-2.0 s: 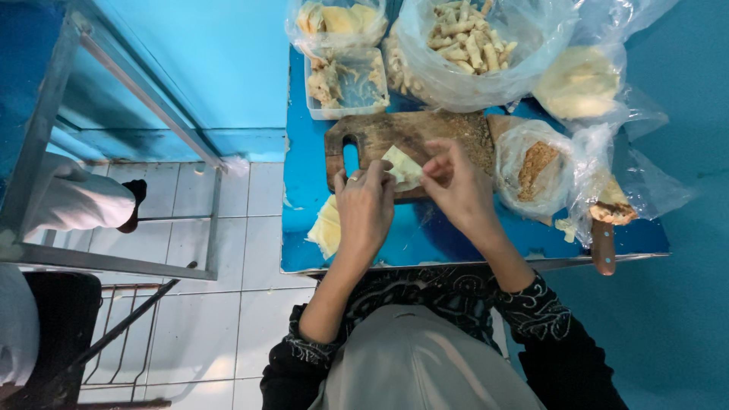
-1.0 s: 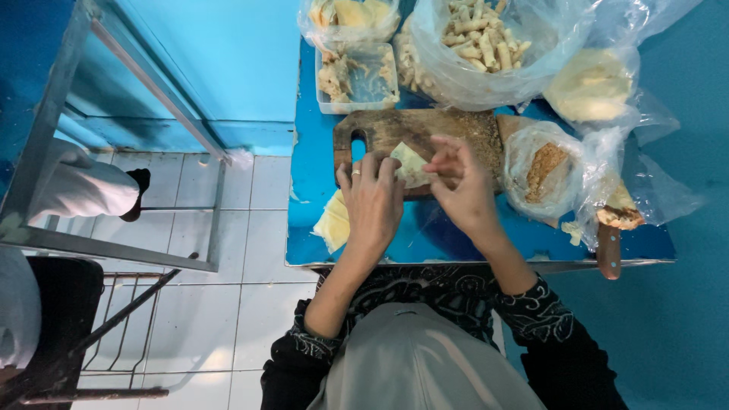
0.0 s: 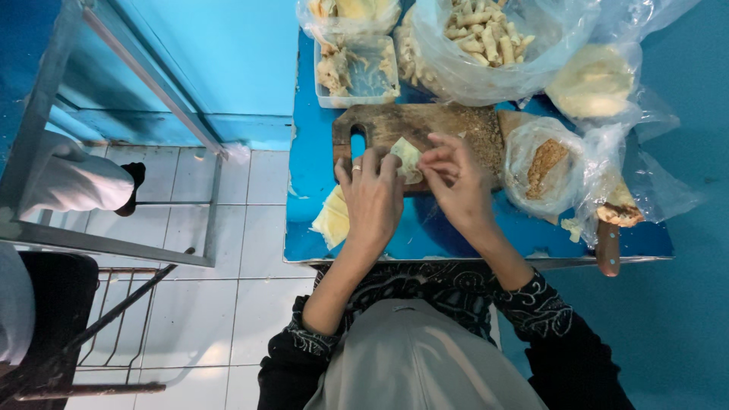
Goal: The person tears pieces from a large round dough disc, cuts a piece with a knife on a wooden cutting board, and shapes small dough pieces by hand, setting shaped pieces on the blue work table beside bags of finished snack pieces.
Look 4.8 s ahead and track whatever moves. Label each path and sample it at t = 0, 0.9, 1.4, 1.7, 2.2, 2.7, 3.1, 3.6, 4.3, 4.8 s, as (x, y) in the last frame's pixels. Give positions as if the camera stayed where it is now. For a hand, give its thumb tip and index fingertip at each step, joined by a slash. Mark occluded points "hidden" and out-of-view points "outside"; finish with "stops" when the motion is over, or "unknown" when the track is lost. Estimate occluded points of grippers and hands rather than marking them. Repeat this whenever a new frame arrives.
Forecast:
pale triangular dough wrapper: (407, 159) (406, 156) (403, 150) (403, 148) (404, 146) (405, 146) (402, 143) (404, 140) (433, 171) (426, 212)
left hand: (400, 177)/(396, 162) (397, 183)/(397, 177) (399, 170)/(403, 148) (397, 171)/(397, 163) (395, 163)/(392, 149) (398, 166)/(393, 158) (394, 159)/(398, 152) (392, 167)/(376, 141) (409, 188)/(413, 171) (422, 217)/(429, 210)
right hand: (424, 169)/(432, 138) (415, 196)/(416, 167) (410, 170)/(418, 161) (411, 168)/(414, 157) (410, 161)/(415, 156) (409, 166)/(413, 159) (409, 157)/(414, 152) (404, 147)/(408, 131) (441, 184)/(452, 147) (473, 207)/(489, 169)

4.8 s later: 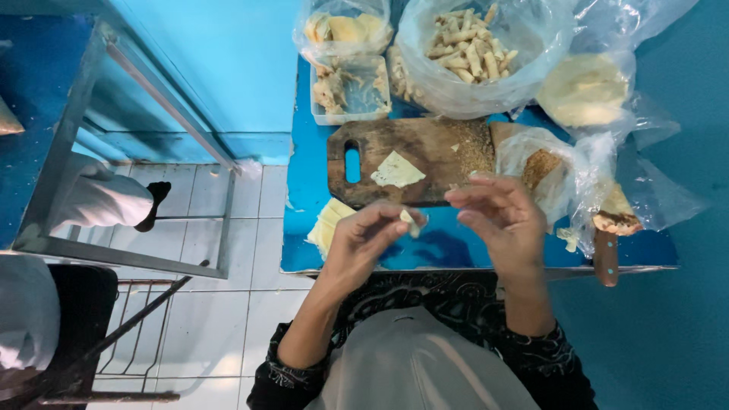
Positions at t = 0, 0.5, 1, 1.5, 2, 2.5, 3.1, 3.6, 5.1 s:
pale triangular dough wrapper: (409, 223) (426, 242) (430, 244) (429, 246) (424, 242) (433, 181) hidden hidden hidden
left hand: (405, 228)/(412, 221) (415, 249)/(412, 242) (421, 250)/(415, 245) (423, 250)/(417, 246) (416, 244)/(414, 241) (404, 217)/(396, 195) (372, 180)/(369, 175) (378, 185)/(372, 177) (388, 170)/(387, 160)
right hand: (456, 217)/(470, 181) (439, 235)/(432, 207) (443, 243)/(435, 210) (439, 246)/(434, 214) (444, 232)/(450, 199) (448, 177)/(455, 158) (522, 187)/(531, 159) (524, 179)/(548, 160) (416, 173)/(414, 147)

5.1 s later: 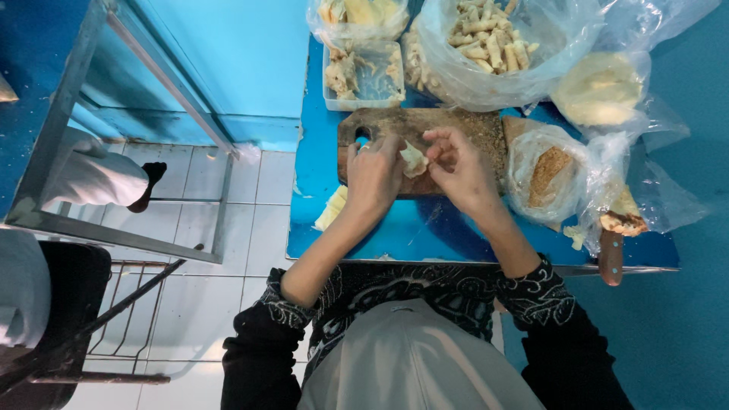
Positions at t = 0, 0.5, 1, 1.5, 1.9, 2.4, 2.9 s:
left hand: (400, 160)/(399, 149) (403, 176)/(399, 170) (405, 166)/(397, 160) (399, 161)/(400, 154) (399, 159)/(397, 154) (397, 169)/(392, 147) (395, 164)/(400, 153)
right hand: (429, 164)/(428, 137) (420, 164)/(419, 144) (419, 167)/(421, 158) (415, 165)/(419, 156) (415, 158)/(419, 150) (413, 172)/(416, 163) (413, 163)/(417, 156)

